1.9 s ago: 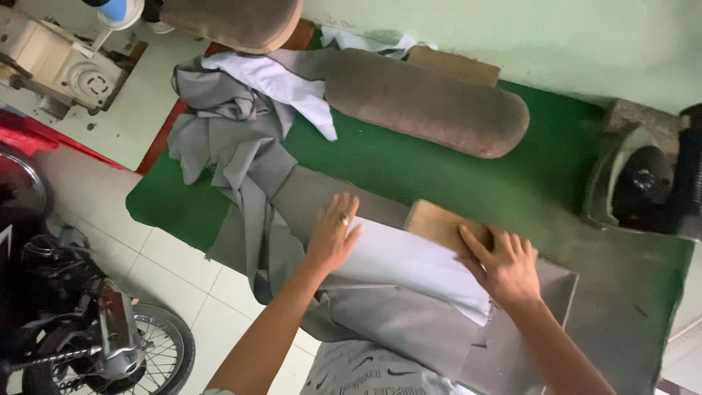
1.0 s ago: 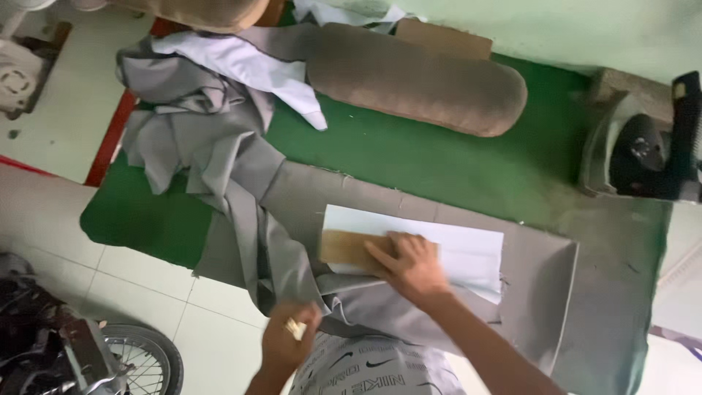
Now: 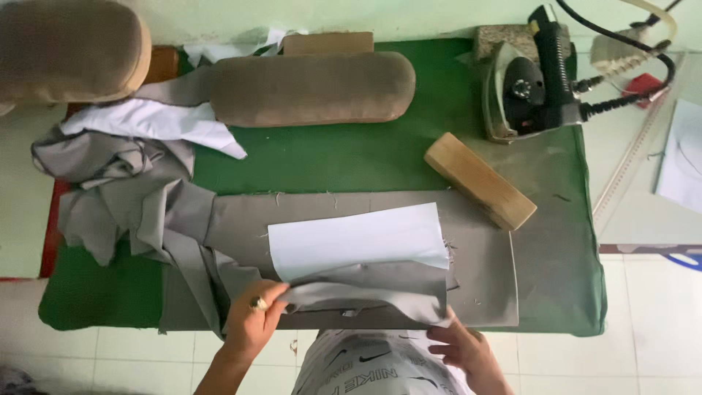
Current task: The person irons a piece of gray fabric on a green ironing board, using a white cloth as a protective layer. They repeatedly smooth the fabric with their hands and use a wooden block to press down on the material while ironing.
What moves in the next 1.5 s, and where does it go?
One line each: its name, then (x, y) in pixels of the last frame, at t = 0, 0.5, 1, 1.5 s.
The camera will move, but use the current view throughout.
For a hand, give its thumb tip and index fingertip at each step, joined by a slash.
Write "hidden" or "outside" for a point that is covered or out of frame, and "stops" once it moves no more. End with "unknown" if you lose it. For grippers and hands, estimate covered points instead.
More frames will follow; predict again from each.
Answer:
gray trouser panel with white pocket: (324, 274) (316, 248) (329, 242) (335, 238)
left hand: (283, 302)/(285, 289) (290, 219)/(285, 220) (295, 209)/(294, 183) (397, 195)/(390, 199)
right hand: (451, 316)/(428, 332) (491, 242)/(471, 247) (428, 280)/(436, 263) (442, 281)/(439, 258)

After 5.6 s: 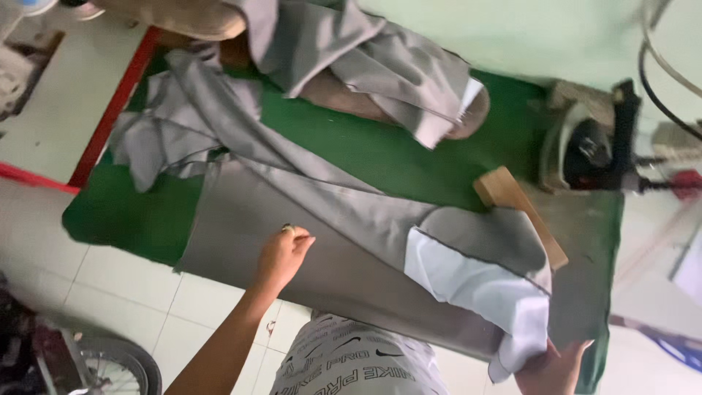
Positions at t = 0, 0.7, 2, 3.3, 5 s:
gray trouser panel with white pocket: (400, 225) (386, 228) (368, 198) (361, 177) (363, 182)
left hand: (316, 243)/(311, 243) (374, 215)/(376, 213) (305, 246)/(300, 254) (316, 136)/(300, 130) (353, 304)/(344, 286)
right hand: (585, 344)/(526, 326) (531, 321)/(513, 305) (440, 243)/(442, 233) (407, 210)/(431, 185) unknown

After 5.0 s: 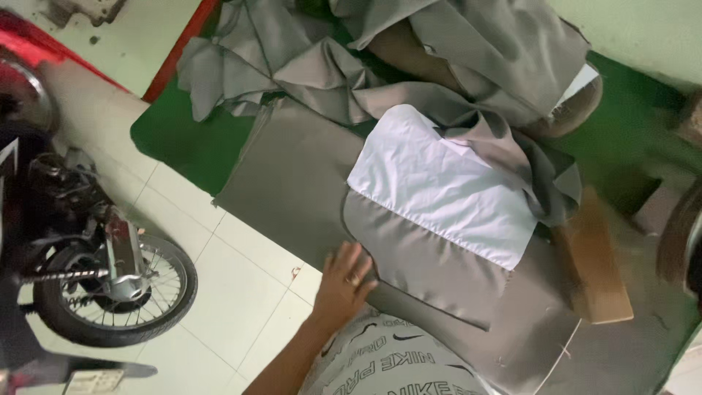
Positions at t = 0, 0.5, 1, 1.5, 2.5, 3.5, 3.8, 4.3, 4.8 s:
steam iron: hidden (483, 318) (409, 262) (376, 235) (446, 278) (411, 255) (395, 247) (379, 237) (372, 237)
left hand: (373, 287)/(368, 265) (393, 267)/(387, 225) (351, 234)/(345, 202) (305, 236)/(297, 214) (375, 235)/(365, 199) (354, 192)/(341, 184) (351, 192)/(344, 193) (319, 189)/(316, 187) (328, 226)/(323, 200)

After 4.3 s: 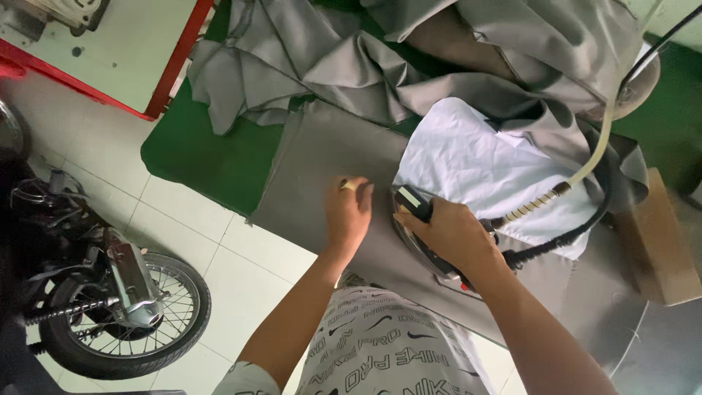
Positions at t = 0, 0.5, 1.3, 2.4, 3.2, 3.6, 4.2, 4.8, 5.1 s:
steam iron: (441, 236) (439, 238) (536, 307) (494, 288) (444, 244) (433, 234) (477, 253) (549, 286) (540, 283)
left hand: (369, 189)/(364, 187) (386, 228)/(380, 202) (413, 242)/(402, 208) (395, 203)/(374, 177) (372, 183)/(356, 164) (364, 222)/(352, 200) (411, 233)/(397, 197) (420, 246)/(402, 206) (420, 245)/(400, 207)
right hand: (402, 219)/(433, 227) (386, 228)/(425, 238) (503, 308)/(523, 302) (453, 289)/(480, 282) (411, 232)/(442, 226) (390, 224)/(425, 215) (447, 256)/(464, 244) (529, 294)/(541, 280) (521, 291)/(532, 282)

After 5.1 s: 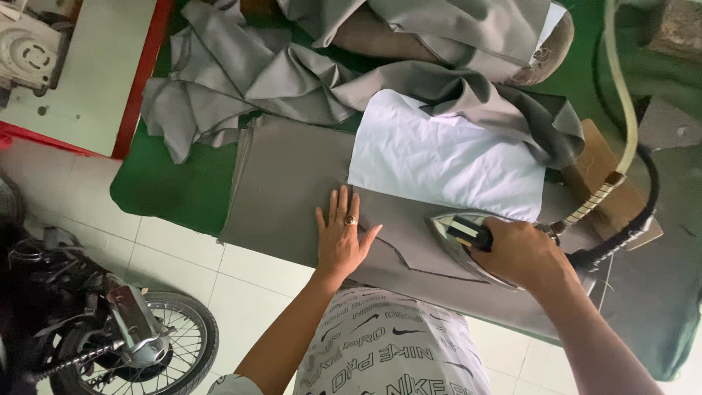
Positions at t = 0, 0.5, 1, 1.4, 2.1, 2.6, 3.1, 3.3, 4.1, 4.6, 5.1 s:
wooden block: (610, 187) (610, 187) (610, 187) (610, 187) (610, 187) (613, 187) (547, 188) (419, 218) (314, 208) (283, 198) (285, 198)
steam iron: (494, 248) (461, 248) (422, 249) (387, 223) (491, 262) (535, 291) (540, 276) (539, 274) (464, 236) (404, 221) (406, 230)
left hand: (381, 233)/(357, 201) (375, 234)/(359, 204) (359, 228)/(344, 202) (342, 239)/(324, 216) (403, 218)/(398, 195) (594, 192)/(641, 187) (526, 217)/(565, 170) (422, 243)/(436, 209) (320, 231)/(324, 195) (296, 219)/(281, 182) (299, 218)/(281, 182)
right hand: (476, 259)/(488, 249) (442, 268)/(451, 253) (396, 250)/(412, 243) (358, 225)/(376, 219) (466, 274)/(477, 267) (507, 298)/(514, 290) (510, 286)/(521, 280) (511, 284)/(516, 279) (416, 237)/(451, 236) (361, 221)/(395, 216) (380, 239)/(392, 228)

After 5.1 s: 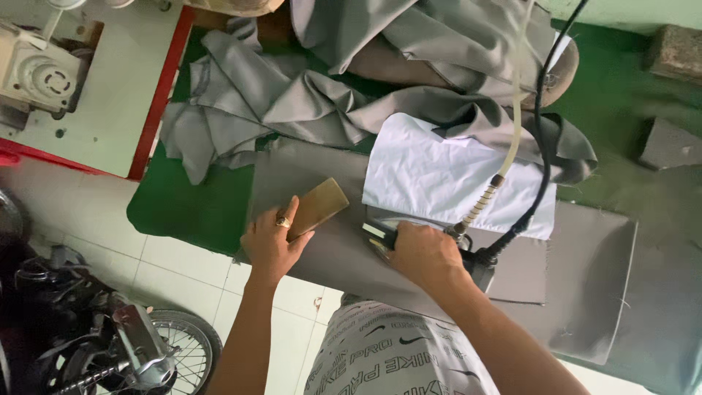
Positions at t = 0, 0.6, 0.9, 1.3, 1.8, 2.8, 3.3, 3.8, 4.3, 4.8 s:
wooden block: (299, 218) (301, 218) (299, 218) (300, 218) (299, 219) (441, 241) (534, 254) (378, 226) stops
steam iron: (421, 249) (500, 266) (509, 268) (464, 253) (415, 239) (530, 313) (550, 321) (547, 282) (511, 261) (572, 278)
left hand: (313, 238)/(296, 202) (311, 239)/(295, 204) (310, 233)/(295, 205) (310, 237)/(296, 204) (311, 236)/(295, 202) (441, 266)/(460, 233) (529, 282)/(553, 251) (379, 252)/(394, 219) stops
right hand: (395, 259)/(407, 247) (476, 275)/(491, 267) (485, 272)/(506, 274) (436, 262)/(449, 250) (391, 243)/(402, 239) (502, 323)/(512, 322) (520, 327)/(531, 324) (517, 287)/(534, 280) (464, 259)/(500, 265) (546, 284)/(560, 280)

